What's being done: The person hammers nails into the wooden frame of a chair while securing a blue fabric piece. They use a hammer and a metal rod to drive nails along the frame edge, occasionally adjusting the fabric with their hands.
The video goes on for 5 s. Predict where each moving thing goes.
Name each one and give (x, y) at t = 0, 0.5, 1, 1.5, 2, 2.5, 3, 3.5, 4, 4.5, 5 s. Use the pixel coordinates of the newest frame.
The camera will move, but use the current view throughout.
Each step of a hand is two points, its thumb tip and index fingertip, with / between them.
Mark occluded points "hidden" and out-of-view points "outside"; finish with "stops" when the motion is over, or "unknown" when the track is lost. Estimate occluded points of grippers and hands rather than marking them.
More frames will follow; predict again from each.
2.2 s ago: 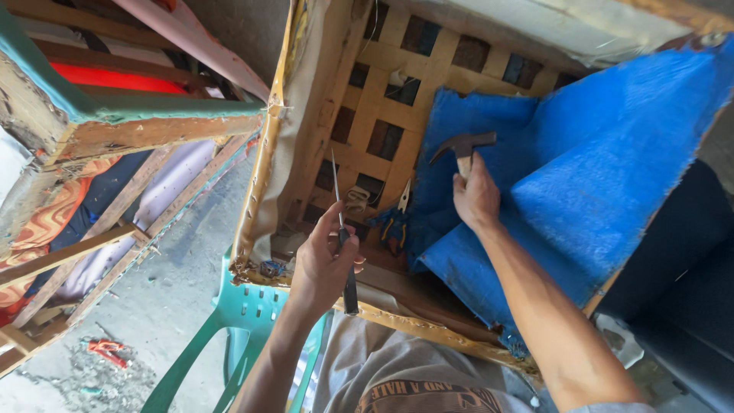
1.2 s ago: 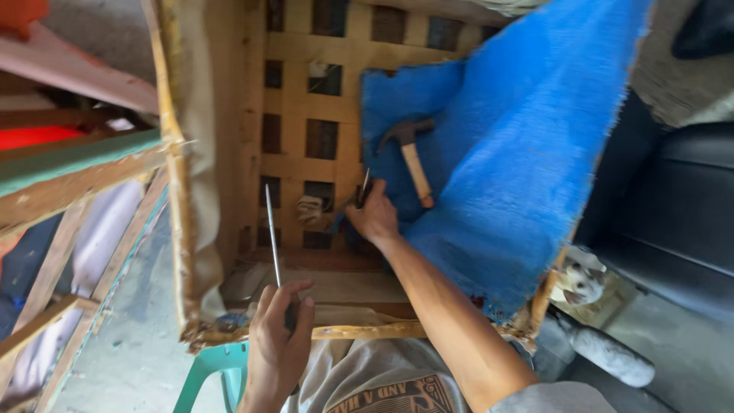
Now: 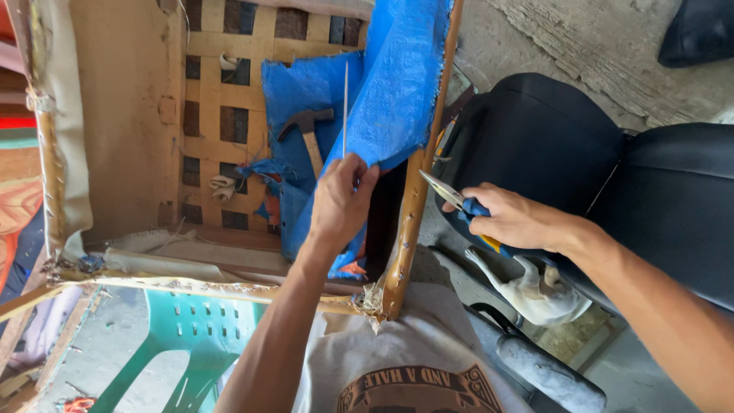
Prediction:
long screwdriver with dark handle: (344, 155) (351, 163) (354, 158) (357, 164) (358, 163) (358, 164) (365, 167) stops
blue and yellow needle-nose pliers: (468, 208) (463, 234) (458, 231) (460, 231) (461, 227) (449, 230) (448, 251) (435, 238) (449, 260) (457, 266) (432, 262)
left hand: (376, 170)/(362, 178) (385, 176)/(371, 183) (386, 175)/(372, 181) (390, 179)/(375, 185) (389, 180)/(376, 185) (390, 181)/(376, 185) (395, 184)/(381, 188) stops
right hand: (473, 229)/(447, 210) (483, 247)/(471, 227) (480, 240)/(478, 232) (469, 245)/(469, 245) (470, 240)/(469, 233) (457, 240)/(453, 243) (452, 243)/(451, 265) (439, 233)/(450, 218) (455, 262)/(469, 246) (469, 273)/(497, 279) (454, 269)/(497, 269)

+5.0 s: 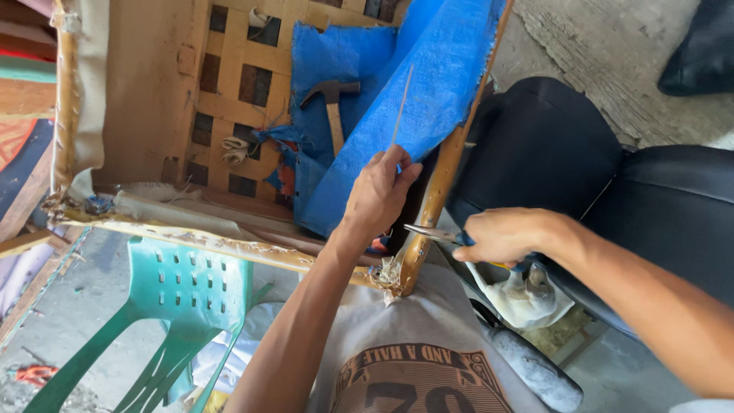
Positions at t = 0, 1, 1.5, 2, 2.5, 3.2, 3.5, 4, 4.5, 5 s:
long screwdriver with dark handle: (393, 143) (394, 149) (396, 150) (395, 149) (376, 191) (379, 163) (434, 181) (517, 240) (515, 242) (506, 223)
blue and yellow needle-nose pliers: (459, 239) (443, 274) (441, 277) (448, 260) (478, 241) (370, 207) (406, 211) (295, 138) (303, 149) (303, 156)
left hand: (417, 166)/(405, 163) (417, 173)/(405, 170) (416, 174)/(405, 172) (416, 176)/(404, 170) (392, 205)/(398, 198) (375, 190)/(386, 192) (412, 197)/(422, 197) (319, 150)/(297, 138) (323, 169)/(297, 150) (322, 175)/(297, 156)
right hand: (463, 255)/(506, 259) (434, 278)/(424, 301) (431, 275)/(420, 296) (431, 271)/(440, 284) (468, 256)/(464, 239) (423, 231)/(406, 202) (470, 203)/(433, 198) (526, 255)/(522, 235) (525, 254)/(519, 235) (511, 230)/(510, 222)

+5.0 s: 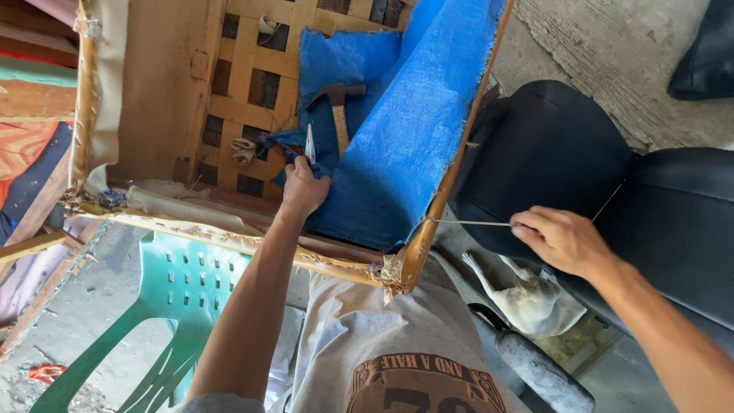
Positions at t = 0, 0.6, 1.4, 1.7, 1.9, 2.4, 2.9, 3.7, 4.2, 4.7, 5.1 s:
claw hammer with wooden handle: (338, 111) (338, 111) (338, 111) (338, 111) (338, 111) (338, 111) (338, 111) (338, 111) (338, 111) (338, 111) (320, 118)
long screwdriver with dark handle: (510, 225) (456, 218) (491, 236) (425, 162) (428, 141) (501, 175) (466, 181) (419, 254) (453, 218) (428, 217) (402, 188)
blue and yellow needle-nose pliers: (310, 158) (312, 156) (304, 154) (313, 153) (310, 152) (368, 169) (409, 191) (359, 207) (294, 152) (287, 143) (287, 144)
blue tarp fabric: (397, 128) (397, 128) (397, 128) (397, 128) (397, 128) (397, 128) (395, 117) (385, 138) stops
left hand: (328, 177)/(304, 158) (332, 176)/(308, 159) (328, 170)/(302, 155) (334, 170)/(308, 152) (334, 167)/(310, 153) (392, 187)/(377, 176) (428, 190)/(417, 192) (376, 216)/(363, 216) (314, 152)/(311, 162) (306, 150)/(290, 143) (352, 159)/(332, 141)
right hand: (515, 232)/(515, 224) (451, 222)/(445, 215) (484, 247)/(489, 234) (424, 184)/(430, 195) (427, 148)/(434, 153) (491, 195)/(487, 178) (444, 197)/(459, 174) (399, 262)/(401, 243) (439, 251)/(442, 209) (423, 252)/(424, 223) (399, 236)/(414, 199)

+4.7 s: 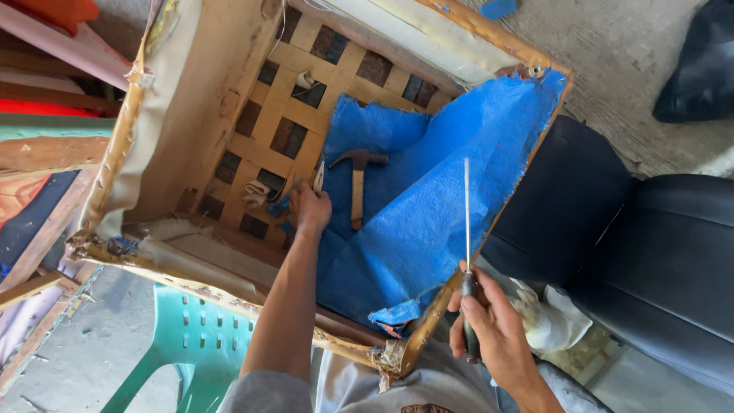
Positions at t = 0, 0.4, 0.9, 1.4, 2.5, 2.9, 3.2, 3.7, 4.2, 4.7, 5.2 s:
claw hammer with wooden handle: (358, 178) (360, 172) (390, 176) outside outside outside outside outside outside outside outside
long screwdriver with dark handle: (468, 264) (445, 240) (476, 210) (518, 241) (553, 296) (554, 172) (578, 130) (582, 124) (570, 125) (609, 141) (622, 143)
left hand: (326, 189)/(308, 181) (371, 196)/(350, 178) (355, 194)/(338, 189) (477, 246)/(463, 191) (594, 334)/(596, 322) (587, 201)/(572, 175) (613, 153)/(597, 130) (611, 141)/(607, 121) (615, 142)/(609, 128) (669, 156)/(644, 156) (673, 160)/(649, 157)
right hand: (468, 301)/(463, 268) (448, 289)/(456, 249) (503, 257)/(511, 238) (512, 287)/(541, 259) (720, 165)/(672, 170) outside/(676, 183) (685, 147)/(697, 130) (654, 134)/(662, 131) (698, 140)/(710, 120) (694, 185)/(704, 158) (716, 189)/(721, 164)

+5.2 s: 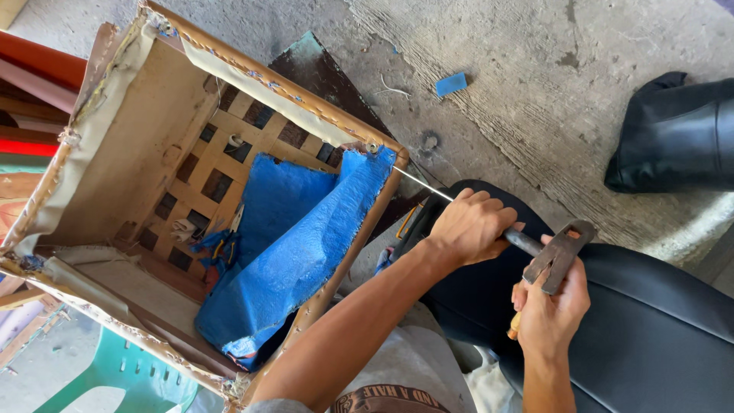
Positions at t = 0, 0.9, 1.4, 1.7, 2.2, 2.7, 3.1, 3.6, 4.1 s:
claw hammer with wooden handle: (550, 271) (597, 262) (580, 267) (554, 269) (524, 305) (524, 311) (524, 294) (536, 298) (556, 297)
long screwdriver with dark handle: (476, 215) (474, 198) (475, 202) (467, 211) (453, 204) (409, 208) (460, 221) (482, 232) (482, 224)
left hand: (516, 233)/(498, 229) (514, 212)/(503, 205) (509, 222)/(504, 212) (493, 232)/(488, 226) (478, 219)/(478, 220) (432, 225)/(430, 225) (490, 240)/(481, 242) (527, 252)/(509, 248) (526, 243)/(505, 237)
right hand: (537, 262)/(543, 240) (594, 242)/(596, 223) (570, 245)/(564, 233) (550, 257)/(543, 247) (518, 296)/(512, 293) (516, 308)/(515, 304) (519, 283)/(513, 275) (533, 281)/(527, 269) (551, 282)/(545, 266)

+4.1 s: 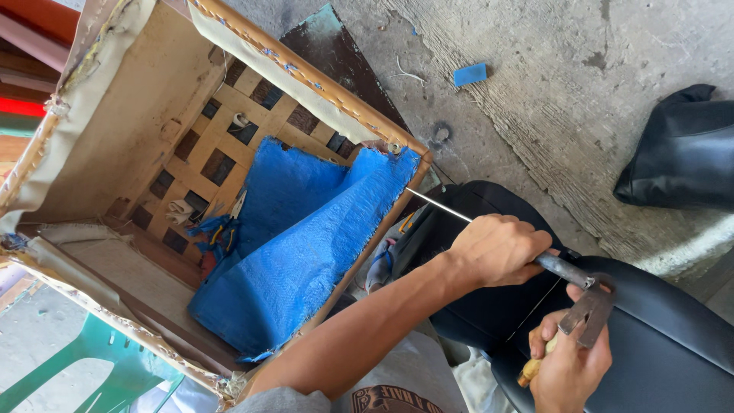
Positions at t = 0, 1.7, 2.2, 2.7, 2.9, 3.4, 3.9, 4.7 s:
claw hammer with wooden handle: (576, 325) hidden (573, 303) (521, 293) (519, 285) (511, 259) (513, 257) (509, 247)
long screwdriver with dark handle: (505, 239) (459, 210) (471, 256) (455, 239) (458, 232) (461, 217) stops
left hand: (551, 264)/(528, 255) (495, 234)/(487, 214) (516, 265)/(482, 265) (504, 247)/(474, 250) (506, 238)/(475, 242) (510, 223)/(476, 229) stops

